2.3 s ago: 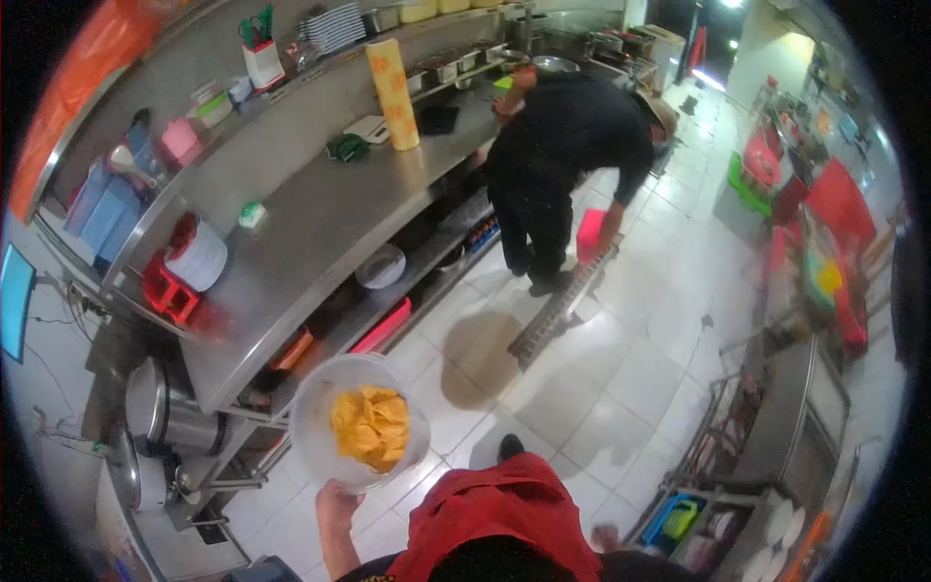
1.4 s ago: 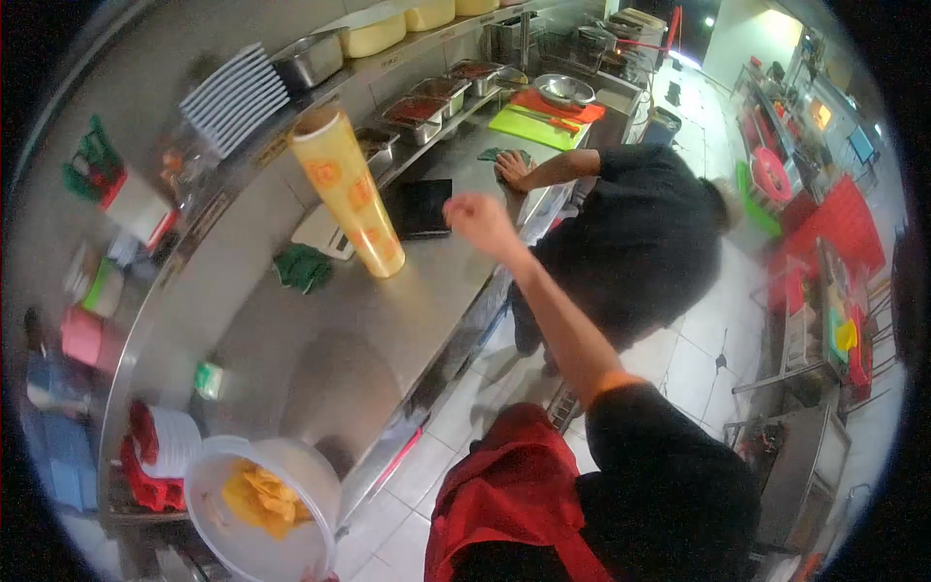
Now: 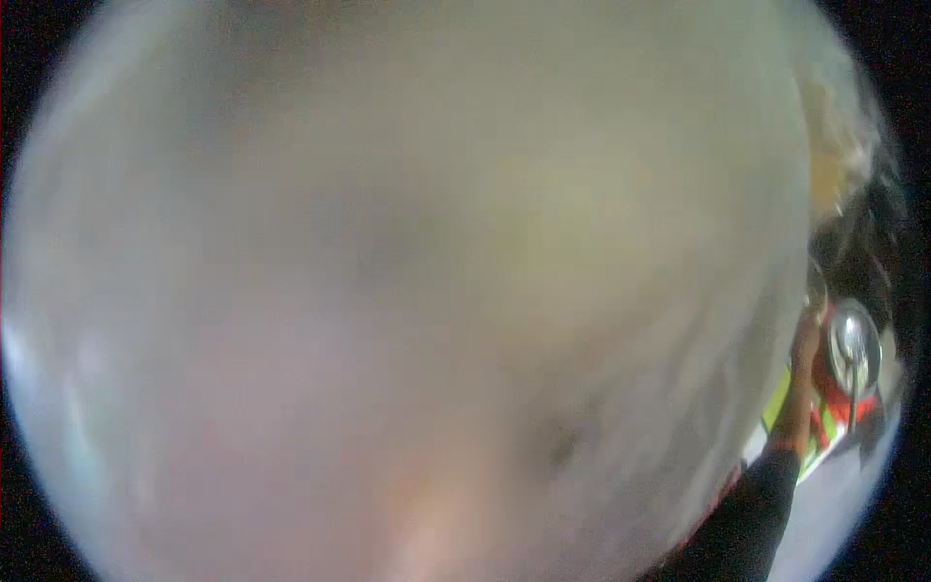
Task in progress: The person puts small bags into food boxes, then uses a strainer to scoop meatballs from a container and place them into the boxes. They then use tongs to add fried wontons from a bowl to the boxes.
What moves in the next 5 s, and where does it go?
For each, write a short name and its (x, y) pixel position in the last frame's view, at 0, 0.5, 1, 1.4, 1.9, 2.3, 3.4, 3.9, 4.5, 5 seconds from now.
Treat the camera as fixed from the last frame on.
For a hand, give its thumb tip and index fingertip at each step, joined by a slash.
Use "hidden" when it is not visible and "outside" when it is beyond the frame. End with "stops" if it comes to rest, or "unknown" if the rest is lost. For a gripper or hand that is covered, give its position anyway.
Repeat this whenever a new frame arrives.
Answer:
metal tongs: hidden hidden hidden (205, 579) outside hidden hidden hidden hidden hidden
left hand: (297, 569)/(294, 561) outside outside outside unknown
right hand: (799, 314)/(805, 301) (823, 425)/(842, 406) outside outside outside unknown

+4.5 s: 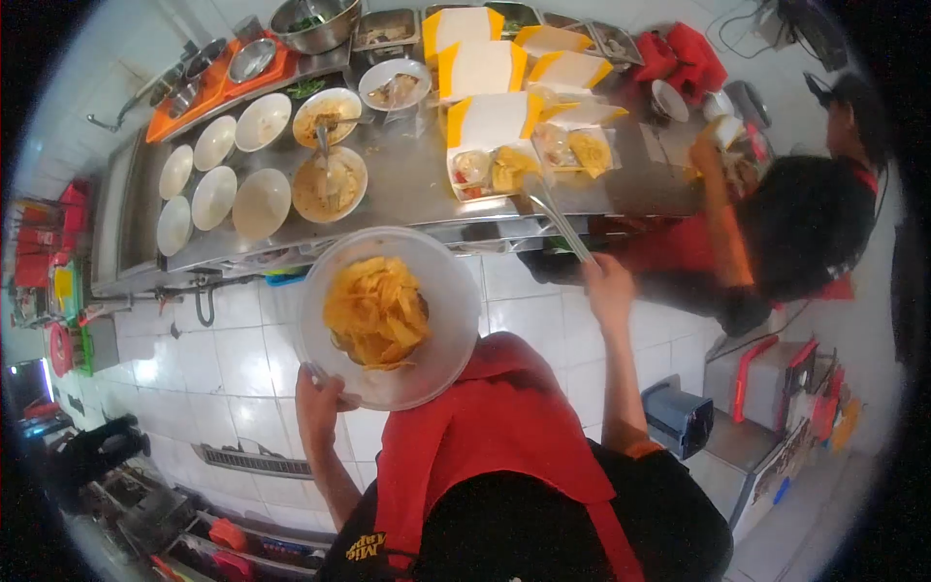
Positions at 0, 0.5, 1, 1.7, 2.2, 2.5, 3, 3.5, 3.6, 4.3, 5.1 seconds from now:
translucent plastic bowl of fried wontons: (388, 317) (377, 301) (372, 298) (376, 295) (374, 291) (368, 294) (370, 288) (372, 291) (373, 293) (362, 291) (365, 290)
metal tongs: (556, 221) (490, 294) (453, 309) (405, 317) (411, 315) (441, 312) (579, 122) (546, 157) (541, 144) (576, 157) (422, 290)
fried wonton: hidden hidden hidden hidden (383, 284) (387, 286) (523, 70) (505, 133) (505, 112) (489, 108) hidden
left hand: (337, 376)/(328, 361) (325, 350)/(319, 343) (325, 344)/(317, 336) (332, 343)/(321, 335) (332, 341)/(321, 328) (324, 346)/(316, 333) (328, 341)/(318, 329) (338, 349)/(326, 343) (339, 350)/(327, 344) (330, 344)/(317, 335) (331, 343)/(318, 334)
right hand: (588, 259)/(594, 253) (545, 328)/(550, 302) (496, 346)/(495, 316) (442, 350)/(443, 340) (445, 334)/(448, 326) (504, 323)/(499, 308) (638, 170)/(629, 161) (600, 177)/(593, 177) (586, 177)/(579, 175) (615, 198)/(612, 190) (455, 297)/(458, 290)

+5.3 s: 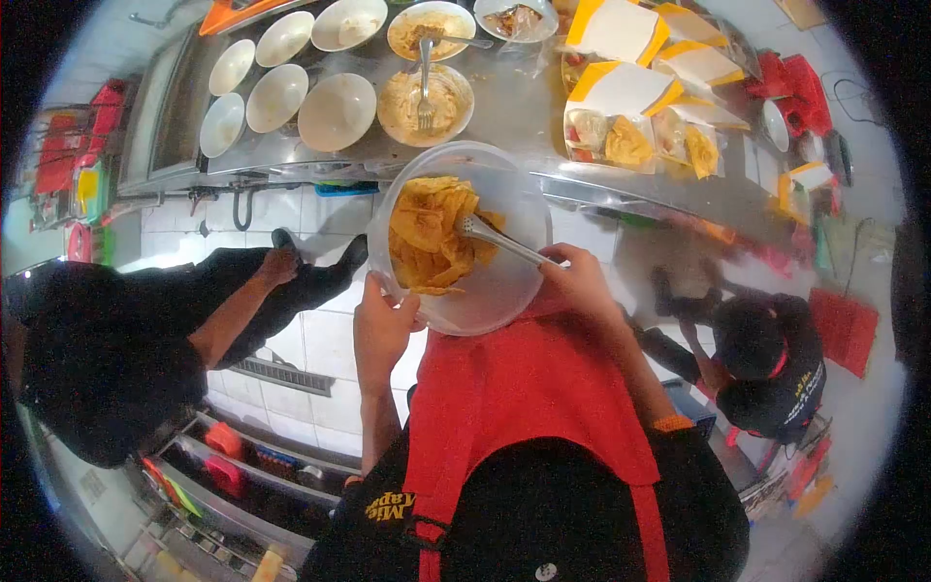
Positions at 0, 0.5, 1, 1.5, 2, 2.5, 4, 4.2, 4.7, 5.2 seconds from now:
translucent plastic bowl of fried wontons: (461, 239) (458, 240) (458, 237) (438, 238) (438, 235) (437, 238) (437, 240) (440, 242) (442, 242) (452, 242)
metal tongs: (512, 244) (511, 241) (501, 236) (531, 244) (583, 213) (695, 139) (710, 131) (714, 145) (540, 265) (505, 254)
fried wonton: hidden (485, 235) (482, 232) (481, 225) (508, 166) (677, 61) (698, 100) (701, 100) hidden hidden
left hand: (413, 291)/(397, 279) (410, 295)/(393, 282) (409, 290)/(393, 277) (390, 292)/(374, 270) (386, 294)/(371, 268) (388, 294)/(373, 271) (387, 293)/(372, 275) (392, 291)/(378, 270) (397, 291)/(384, 281) (405, 294)/(390, 275)
right hand: (543, 261)/(544, 251) (544, 260)/(546, 252) (530, 252)/(534, 244) (570, 269)/(572, 254) (647, 278)/(639, 260) (702, 206)/(699, 194) (711, 153)/(704, 159) (719, 188)/(712, 192) (600, 292)/(598, 274) (537, 267)/(543, 263)

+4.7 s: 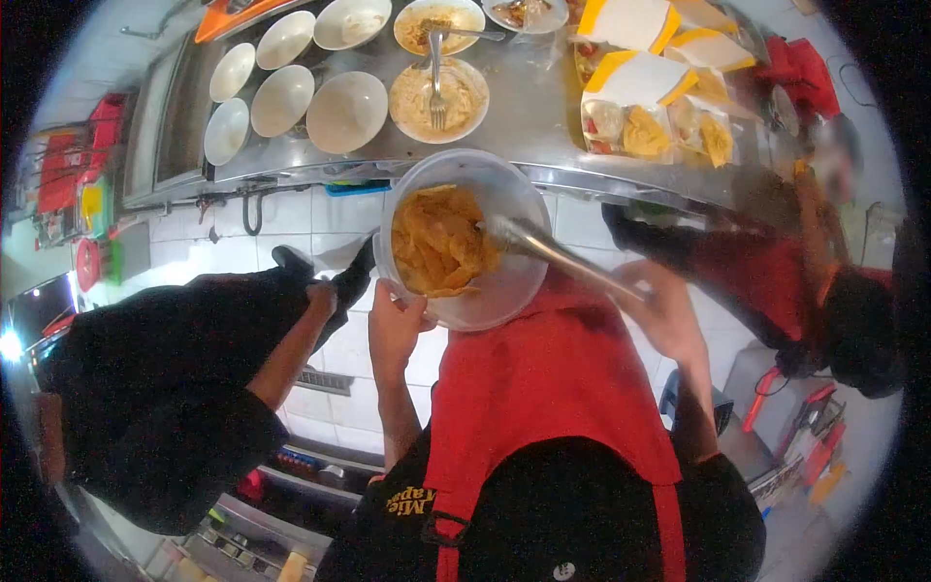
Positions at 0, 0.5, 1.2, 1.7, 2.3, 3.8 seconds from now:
translucent plastic bowl of fried wontons: (464, 240) (475, 240) (466, 238) (474, 233) (483, 231) (464, 231)
metal tongs: (567, 262) (529, 251) (610, 240) (744, 122) (758, 97) (612, 159)
fried wonton: hidden (496, 240) (552, 207) (713, 52) (727, 57) hidden
left hand: (420, 293)/(405, 283) (429, 296)/(412, 277) (417, 299)/(399, 277) (426, 293)/(404, 268) (456, 299)/(432, 290) (433, 299)/(415, 287)
right hand: (628, 288)/(625, 269) (561, 263)/(566, 257) (670, 277)/(663, 264) (775, 191)/(767, 179) (785, 131)/(779, 129) (709, 178)/(698, 160)

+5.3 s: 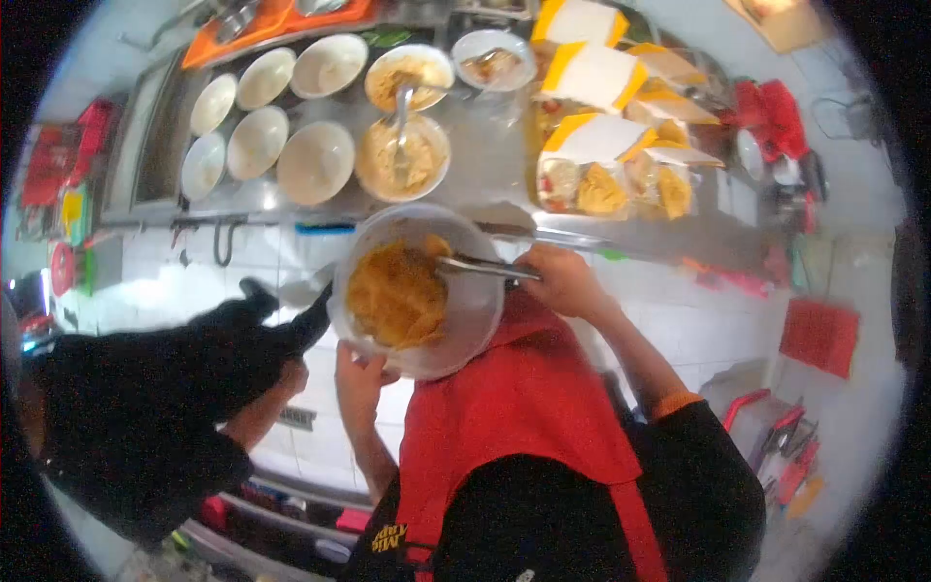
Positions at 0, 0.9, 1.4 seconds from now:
metal tongs: (484, 266) (674, 92) (644, 104)
fried wonton: (433, 252) (598, 49) (594, 64)
right hand: (528, 275)/(525, 263) (717, 118)/(711, 120) (689, 134)/(679, 137)

